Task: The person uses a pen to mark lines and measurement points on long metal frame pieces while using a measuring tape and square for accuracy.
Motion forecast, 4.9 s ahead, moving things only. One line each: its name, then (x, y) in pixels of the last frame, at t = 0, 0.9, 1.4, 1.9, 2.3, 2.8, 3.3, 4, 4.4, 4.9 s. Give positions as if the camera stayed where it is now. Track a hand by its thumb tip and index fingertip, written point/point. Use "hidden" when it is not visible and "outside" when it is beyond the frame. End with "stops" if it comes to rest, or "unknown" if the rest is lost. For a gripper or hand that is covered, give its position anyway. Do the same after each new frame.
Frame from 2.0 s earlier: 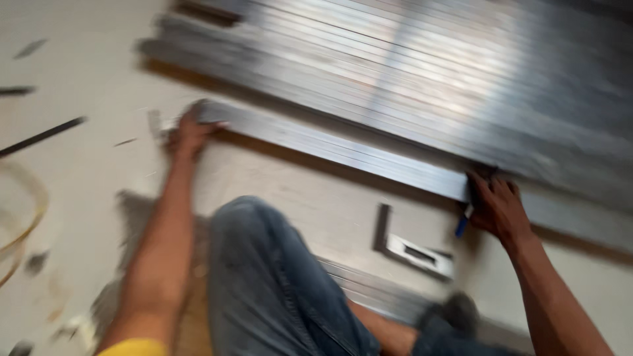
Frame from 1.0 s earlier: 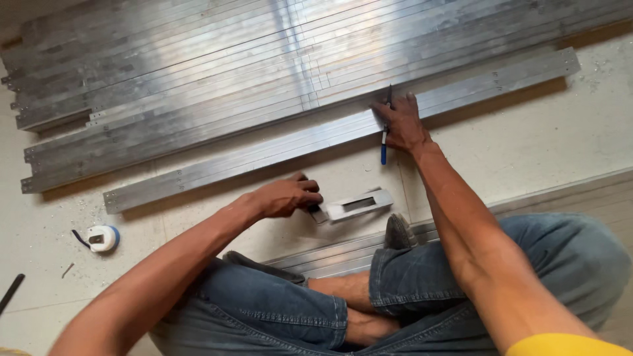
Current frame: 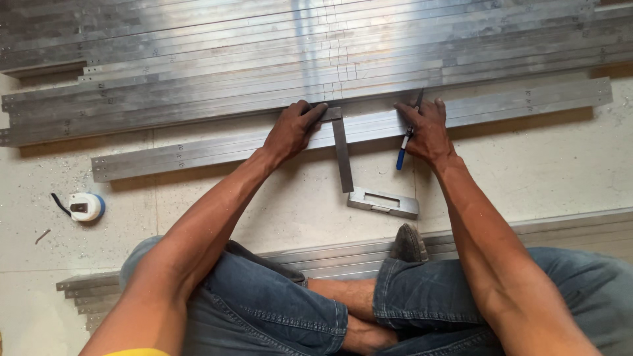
pen with blue cap: (408, 133) (415, 110) (368, 133) (374, 154) (390, 125) (415, 157) (402, 165) (387, 112) (375, 127) (411, 107)
dark steel try square: (340, 143) (339, 142) (341, 148) (344, 144) (356, 147) (412, 185) (416, 198) (419, 204) stops
slotted metal marking template: (383, 203) (383, 203) (383, 203) (383, 203) (383, 203) (377, 203) (350, 150) (361, 113) (365, 107) (394, 95)
left hand: (321, 122)/(326, 106) (324, 153)/(316, 106) (325, 150)/(337, 121) (327, 146)/(341, 119) (342, 124)/(333, 91) (354, 203)/(360, 186) (317, 166)/(321, 155) (336, 134)/(333, 129) (366, 164)/(361, 134) (319, 129)/(322, 125)
right hand: (404, 141)/(397, 105) (402, 98)/(412, 75) (349, 129)/(349, 119) (353, 150)/(354, 141) (368, 130)/(371, 126) (421, 161)/(409, 153) (407, 173)/(402, 166) (360, 124)/(379, 86) (350, 133)/(368, 104) (399, 114)/(400, 89)

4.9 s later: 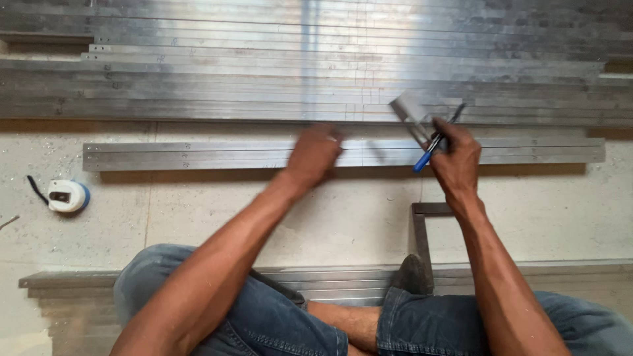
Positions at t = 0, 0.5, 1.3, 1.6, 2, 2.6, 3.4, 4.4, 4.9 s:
pen with blue cap: (438, 139) (408, 141) (379, 146) (379, 144) (374, 145) (476, 162) (404, 163) (398, 173) (420, 176)
slotted metal marking template: (415, 123) (385, 136) (361, 144) (360, 143) (357, 145) (365, 144) stops
long aluminium frame bar: (344, 144) (338, 145) (304, 146) (308, 146) (308, 148) (308, 147) (312, 147) (306, 148) (306, 149)
long aluminium frame bar: (344, 153) (338, 153) (357, 155) stops
left hand: (343, 146)/(344, 142) (319, 143)/(311, 150) (343, 143)/(315, 131) (347, 154)/(337, 138) (351, 152)/(344, 134) (354, 146)/(345, 139) stops
right hand: (425, 145)/(430, 121) (403, 146)/(393, 127) (385, 149)/(370, 134) (377, 147)/(368, 131) (376, 150)/(365, 133) (490, 139)/(446, 130) (384, 150)/(377, 140) (389, 158)/(388, 146) (402, 156)/(395, 149)

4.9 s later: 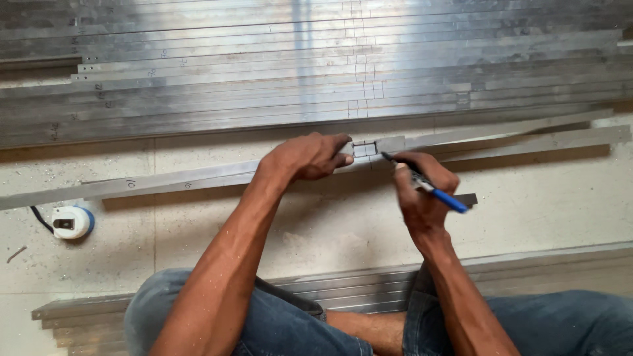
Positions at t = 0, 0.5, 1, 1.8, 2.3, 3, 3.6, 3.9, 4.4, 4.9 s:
pen with blue cap: (423, 183) (396, 190) (381, 190) (410, 168) (400, 178) (396, 180) (400, 176) (429, 162) (436, 157) (415, 150)
slotted metal marking template: (365, 149) (365, 155) (361, 145) (362, 138) (361, 137) (359, 137) (358, 134) (356, 130) (384, 78) (397, 145)
long aluminium frame bar: (302, 159) (311, 165) (303, 157) (305, 147) (297, 147) (296, 146) (304, 142) (333, 133) (353, 136) (353, 136)
left hand: (354, 153)/(346, 143) (357, 153)/(348, 163) (355, 143)/(344, 157) (354, 131)/(344, 143) (352, 129)/(340, 147) (351, 129)/(339, 144) (353, 132)/(340, 143) (338, 145)/(334, 123) (367, 117)/(354, 99) (315, 158)/(305, 153)
right hand: (402, 163)/(395, 155) (380, 184)/(370, 170) (366, 183)/(361, 167) (398, 157)/(395, 146) (392, 164)/(393, 146) (388, 166)/(388, 149) (386, 160)/(378, 145) (418, 147)/(408, 132) (430, 135)/(434, 117) (398, 146)/(406, 119)

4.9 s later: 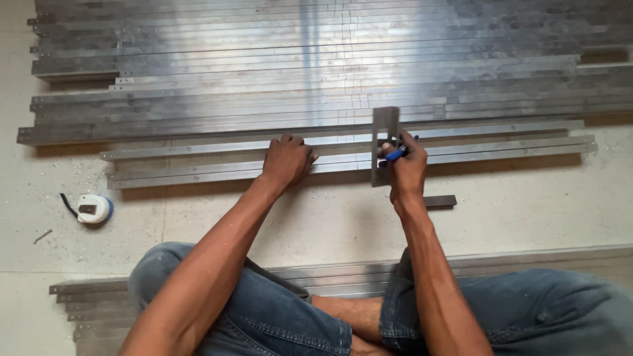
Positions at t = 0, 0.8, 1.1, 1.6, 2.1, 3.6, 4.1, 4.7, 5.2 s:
pen with blue cap: (400, 150) (375, 132) (369, 128) (380, 117) (387, 115) (371, 148) (388, 145) (365, 159) (391, 149)
slotted metal marking template: (384, 146) (347, 137) (351, 134) (331, 113) (335, 113) (341, 115) stops
long aluminium frame bar: (348, 158) (301, 138) (280, 130) (281, 105) (285, 106) (284, 106) (277, 104) stops
left hand: (314, 161)/(305, 158) (316, 140)/(304, 136) (305, 140)/(287, 152) (305, 100)/(302, 96) (317, 106)/(306, 96) (323, 107)/(324, 103) (323, 107)/(322, 101) (327, 106)/(328, 106) (327, 108)/(328, 106)
right hand: (384, 147)/(391, 124) (359, 149)/(352, 128) (355, 138)/(346, 124) (357, 132)/(355, 102) (373, 127)/(361, 107) (351, 130)/(349, 122) (376, 130)/(371, 117) (360, 139)/(359, 127) (372, 127)/(368, 126)

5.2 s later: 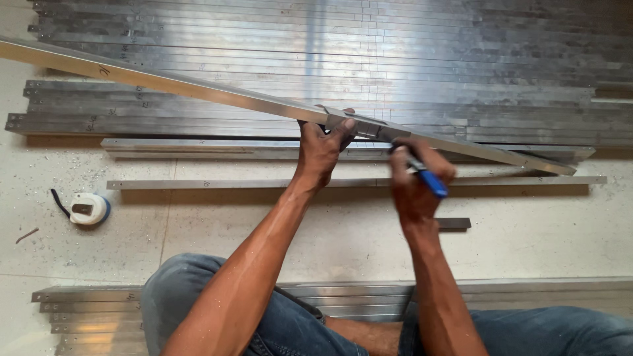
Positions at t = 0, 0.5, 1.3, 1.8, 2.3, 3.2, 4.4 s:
pen with blue cap: (417, 167) (431, 98) (419, 101) (447, 107) (427, 92) (430, 114) (403, 136)
slotted metal marking template: (369, 129) (371, 126) (374, 126) (376, 126) (375, 126) (374, 128) (392, 118)
long aluminium frame bar: (302, 112) (312, 116) (315, 116) (315, 116) (314, 116) (310, 118) (335, 153)
left hand: (354, 121)/(352, 119) (357, 132)/(356, 115) (363, 135)/(359, 117) (360, 136)/(359, 115) (362, 137)/(360, 117) (360, 137)/(352, 120) (315, 143)/(329, 159)
right hand: (401, 143)/(395, 142) (399, 103)/(392, 104) (384, 107)/(382, 108) (418, 112)/(417, 111) (399, 99)/(400, 118) (408, 117)/(409, 121) (399, 136)/(396, 117)

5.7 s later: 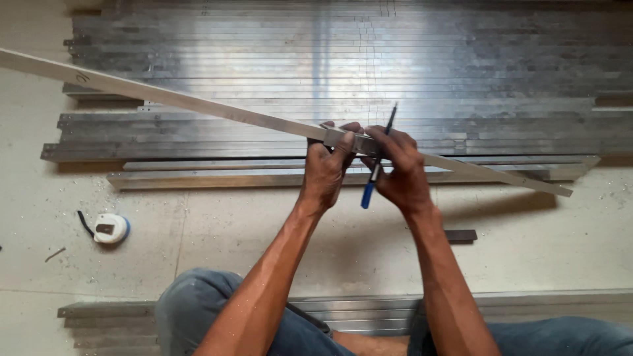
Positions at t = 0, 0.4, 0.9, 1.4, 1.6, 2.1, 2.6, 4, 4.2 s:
pen with blue cap: (380, 156) (392, 157) (392, 155) (392, 155) (391, 155) (398, 157) (405, 168) (428, 156) (419, 157)
long aluminium frame bar: (307, 131) (309, 127) (312, 122) (308, 121) (309, 123) (312, 122) (312, 120) stops
left hand: (348, 134)/(339, 123) (340, 123)/(354, 127) (348, 130)/(337, 116) (346, 130)/(334, 116) (349, 129)/(345, 119) (349, 129)/(354, 125) (353, 128)/(357, 123) (354, 124)/(357, 122) (356, 124)/(360, 122)
right hand: (368, 158)/(367, 131) (377, 155)/(378, 131) (380, 155)/(381, 132) (381, 151)/(380, 130) (379, 153)/(379, 131) (378, 152)/(385, 128) (384, 150)/(379, 137) (399, 139)/(397, 138) (391, 141)/(391, 139)

